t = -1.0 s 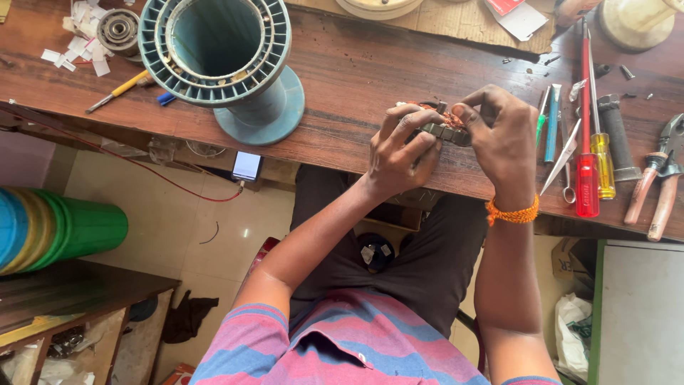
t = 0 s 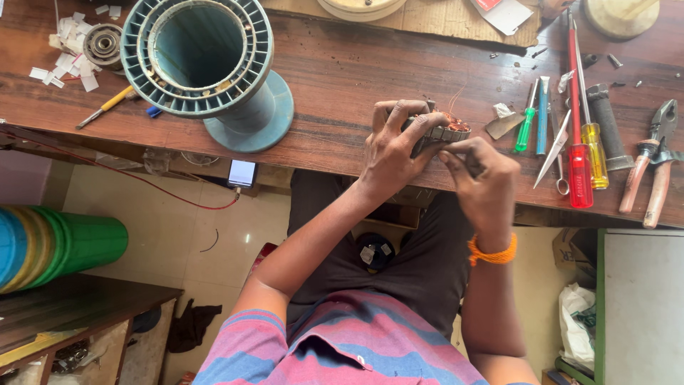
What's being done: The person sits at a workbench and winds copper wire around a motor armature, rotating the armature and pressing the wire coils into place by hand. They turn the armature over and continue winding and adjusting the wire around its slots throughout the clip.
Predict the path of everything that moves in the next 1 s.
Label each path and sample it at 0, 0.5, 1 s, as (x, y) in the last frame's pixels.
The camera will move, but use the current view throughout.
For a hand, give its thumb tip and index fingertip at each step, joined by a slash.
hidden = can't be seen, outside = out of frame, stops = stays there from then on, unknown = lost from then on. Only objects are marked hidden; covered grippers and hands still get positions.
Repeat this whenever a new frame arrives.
left hand: (442, 147)/(444, 120) (428, 154)/(440, 150) (425, 139)/(418, 141)
right hand: (444, 152)/(451, 150) (436, 164)/(439, 164) (445, 146)/(452, 147)

